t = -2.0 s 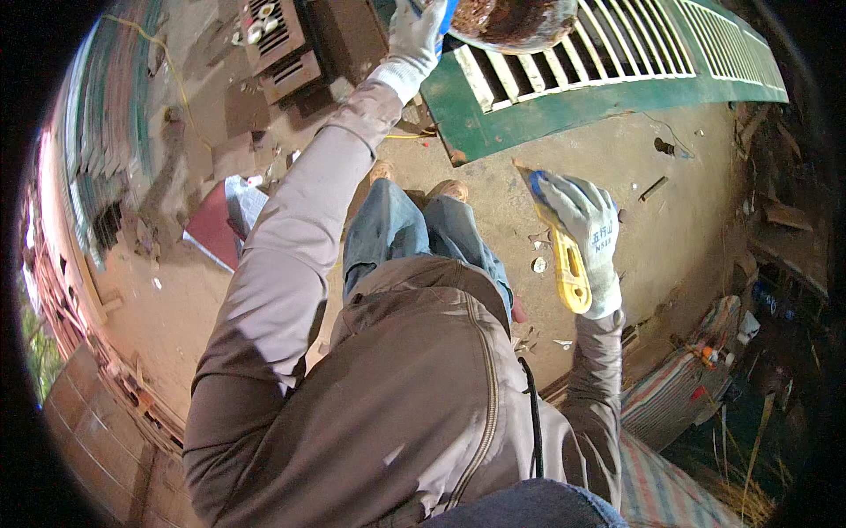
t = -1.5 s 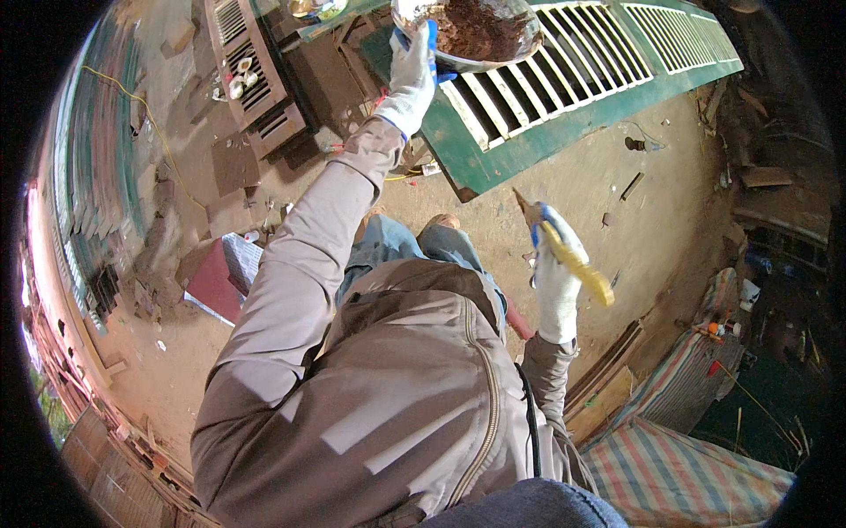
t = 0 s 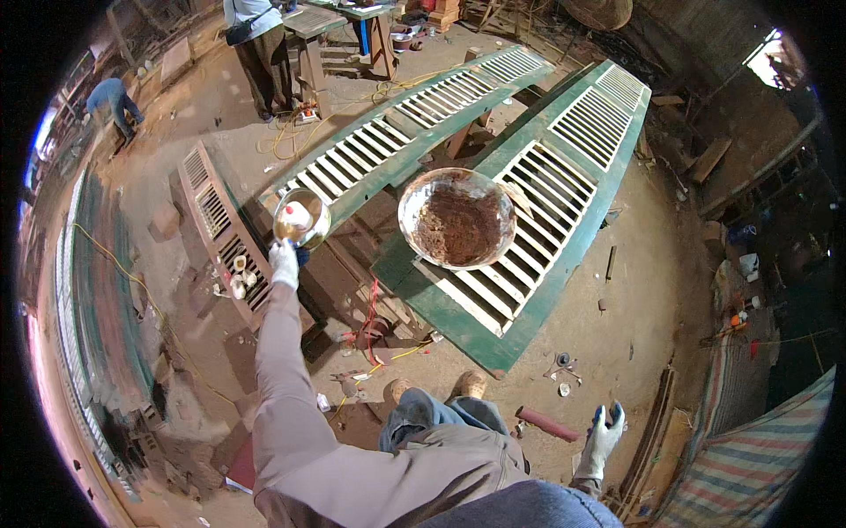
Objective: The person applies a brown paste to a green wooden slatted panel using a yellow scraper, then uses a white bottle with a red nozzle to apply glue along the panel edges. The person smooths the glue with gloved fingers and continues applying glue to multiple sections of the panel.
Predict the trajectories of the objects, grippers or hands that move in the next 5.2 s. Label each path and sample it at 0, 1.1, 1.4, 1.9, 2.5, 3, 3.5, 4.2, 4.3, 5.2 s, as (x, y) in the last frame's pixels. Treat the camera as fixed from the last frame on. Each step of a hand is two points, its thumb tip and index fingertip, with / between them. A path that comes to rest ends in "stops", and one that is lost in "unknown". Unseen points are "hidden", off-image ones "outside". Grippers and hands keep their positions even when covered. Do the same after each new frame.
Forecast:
white glue bottle with red nozzle: (297, 215) (546, 274) (555, 238) (642, 191) (658, 232) (646, 236) (649, 239) (617, 266) stops
round tin of tan powder: (301, 220) (573, 290) (573, 255) (541, 181) (535, 179) (507, 175) (555, 188) stops
left hand: (283, 235)/(291, 238) (538, 293)/(522, 295) (549, 257)/(533, 250) (520, 194)/(506, 200) (537, 178)/(520, 173) (508, 159)/(500, 152) (532, 184)/(520, 181) (544, 280)/(535, 277) (551, 275)/(543, 272) (567, 273)/(558, 271)
right hand: (601, 409)/(612, 404) (556, 299)/(564, 260) (554, 260)/(565, 233) (635, 207)/(642, 187) (652, 240)/(656, 225) (641, 242)/(641, 227) (645, 249)/(647, 232) (613, 286)/(613, 255) stops

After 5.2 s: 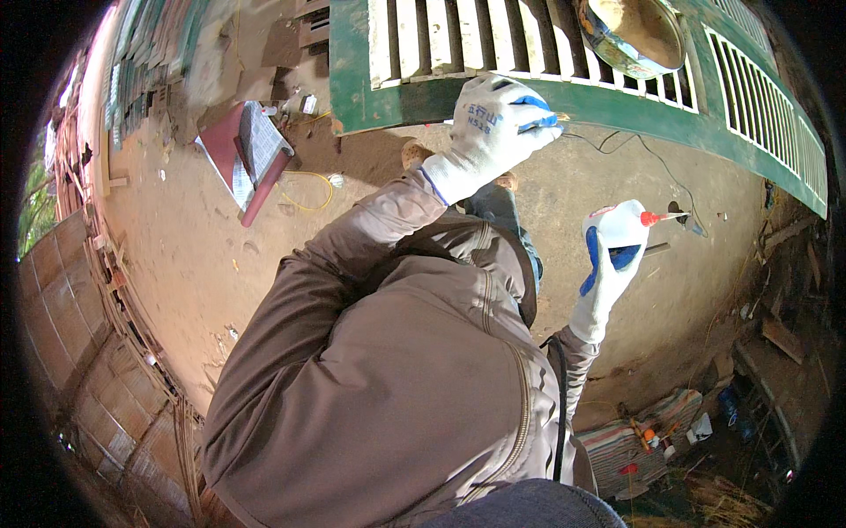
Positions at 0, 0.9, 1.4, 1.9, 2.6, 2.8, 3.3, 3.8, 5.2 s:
white glue bottle with red nozzle: (623, 224) (600, 217) (597, 219) (598, 222) (591, 218) (585, 211) (563, 203) (548, 199) (580, 204)
left hand: (553, 132)/(544, 118) (540, 122)/(530, 112) (484, 130)/(488, 108) (529, 144)/(564, 112) (504, 145)/(545, 111) (472, 147)/(511, 109) (431, 130)/(432, 72) stops
right hand: (593, 231)/(632, 213) (570, 225)/(610, 208) (566, 227)/(606, 209) (567, 230)/(606, 213) (562, 227)/(602, 205) (558, 218)/(600, 196) (549, 217)/(587, 177) (535, 213)/(573, 170) (569, 209)/(607, 179)

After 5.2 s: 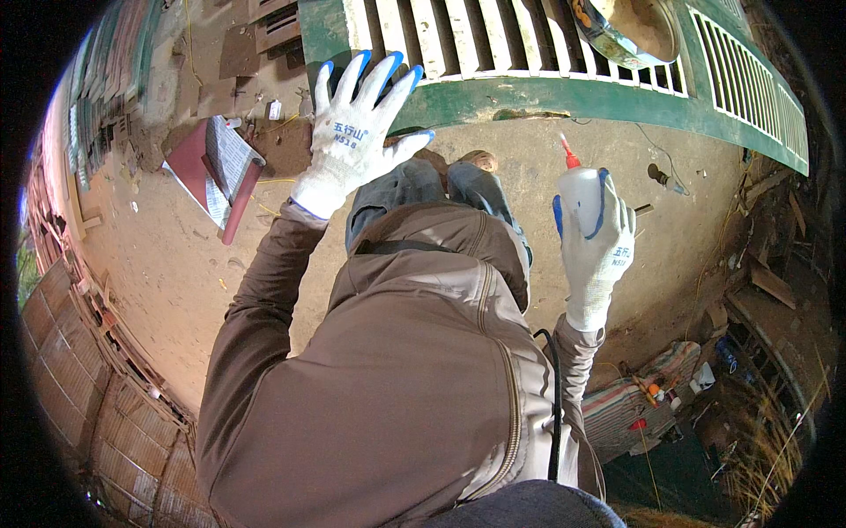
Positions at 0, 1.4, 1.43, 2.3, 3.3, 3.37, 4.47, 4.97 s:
white glue bottle with red nozzle: (580, 198) (576, 203) (577, 203) (576, 198) (558, 196) (551, 195) (531, 191) (503, 192)
left hand: (422, 134)/(414, 71) (422, 139)/(413, 74) (422, 138)/(413, 74) (423, 133)/(414, 69) (405, 155)/(373, 82) (401, 158)/(370, 87) (421, 140)/(428, 134) (405, 154)/(414, 139)
right hand: (569, 204)/(605, 172) (564, 210)/(599, 177) (565, 210)/(600, 177) (566, 205)/(600, 173) (548, 206)/(580, 165) (540, 207)/(572, 164) (513, 201)/(549, 161) (490, 209)/(522, 159)

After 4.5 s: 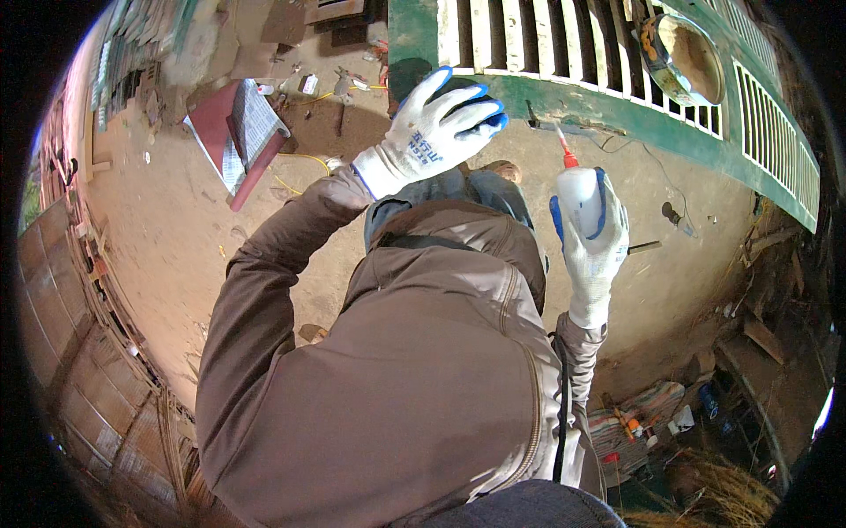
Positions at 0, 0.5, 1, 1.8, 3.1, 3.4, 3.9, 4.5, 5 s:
white glue bottle with red nozzle: (579, 198) (556, 193) (552, 194) (585, 181) (572, 132) (569, 127) (568, 126) (562, 128) (557, 126)
left hand: (484, 129)/(494, 124) (467, 138)/(481, 125) (436, 132)/(445, 110) (512, 226)/(529, 166) (502, 220)/(514, 186) (491, 203)/(498, 170) (456, 175)/(458, 147) (435, 153)/(433, 128) (426, 152)/(425, 124)
right hand: (561, 204)/(600, 173) (540, 207)/(580, 165) (538, 205)/(576, 165) (559, 190)/(604, 162) (547, 144)/(589, 111) (546, 142)/(590, 101) (545, 139)/(585, 103) (540, 142)/(579, 94) (540, 139)/(580, 92)

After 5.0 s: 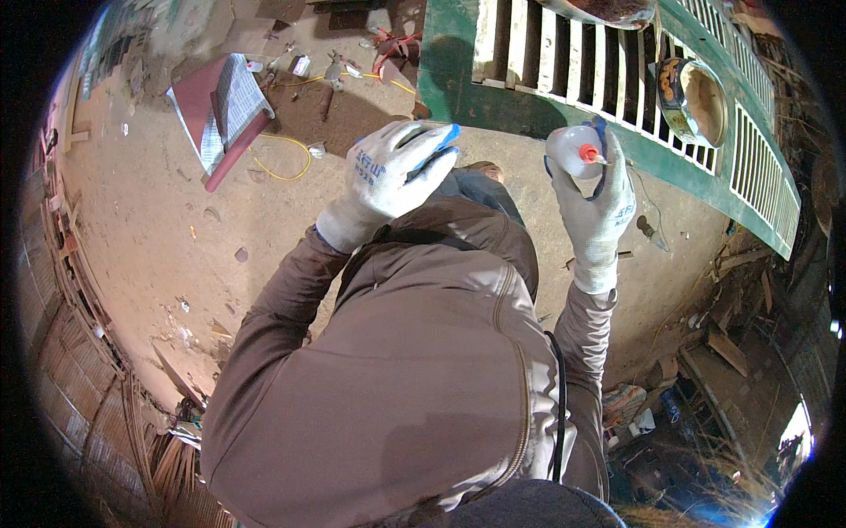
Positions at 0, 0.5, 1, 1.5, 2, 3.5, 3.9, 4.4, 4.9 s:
white glue bottle with red nozzle: (575, 150) (559, 163) (557, 164) (562, 166) (556, 155) (543, 137) (540, 135) (487, 118) (475, 112)
left hand: (446, 158)/(450, 129) (436, 153)/(438, 124) (554, 202)/(577, 120) (565, 188)/(593, 136) (558, 182)/(581, 136) (552, 164)/(573, 105) (547, 162)/(566, 103) (504, 144)/(510, 83) (497, 140)/(493, 78)
right hand: (556, 159)/(604, 123) (538, 169)/(587, 139) (530, 176)/(582, 131) (703, 126)/(718, 122) (674, 98)/(685, 82) (576, 161)/(578, 134) (562, 174)/(562, 134) (540, 172)/(536, 127) (538, 171)/(531, 125)

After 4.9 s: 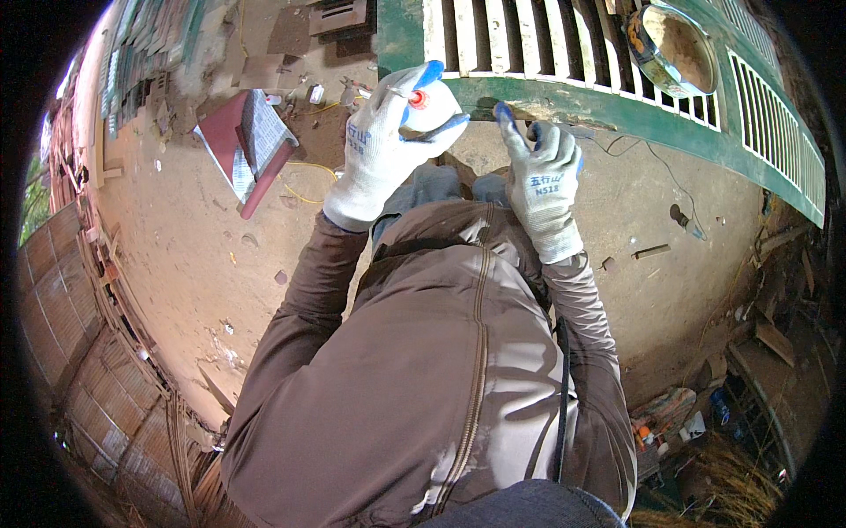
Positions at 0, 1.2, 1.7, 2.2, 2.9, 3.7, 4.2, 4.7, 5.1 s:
white glue bottle with red nozzle: (427, 106) (477, 112) (469, 91) (435, 101) (535, 180) (571, 205) (561, 206) (551, 202) (561, 202)
left hand: (459, 128)/(432, 69) (499, 135)/(492, 73) (495, 116)/(480, 53) (466, 123)/(440, 63) (519, 227)/(526, 131) (483, 174)/(502, 117) (478, 179)/(495, 129) (465, 182)/(495, 130) (465, 181)/(494, 129)
right hand: (522, 157)/(502, 110) (539, 183)/(552, 174) (509, 165)/(497, 115) (533, 157)/(532, 108) (500, 193)/(564, 155) (550, 208)/(598, 188) (535, 209)/(587, 185) (532, 209)/(577, 175) (543, 206)/(590, 177)

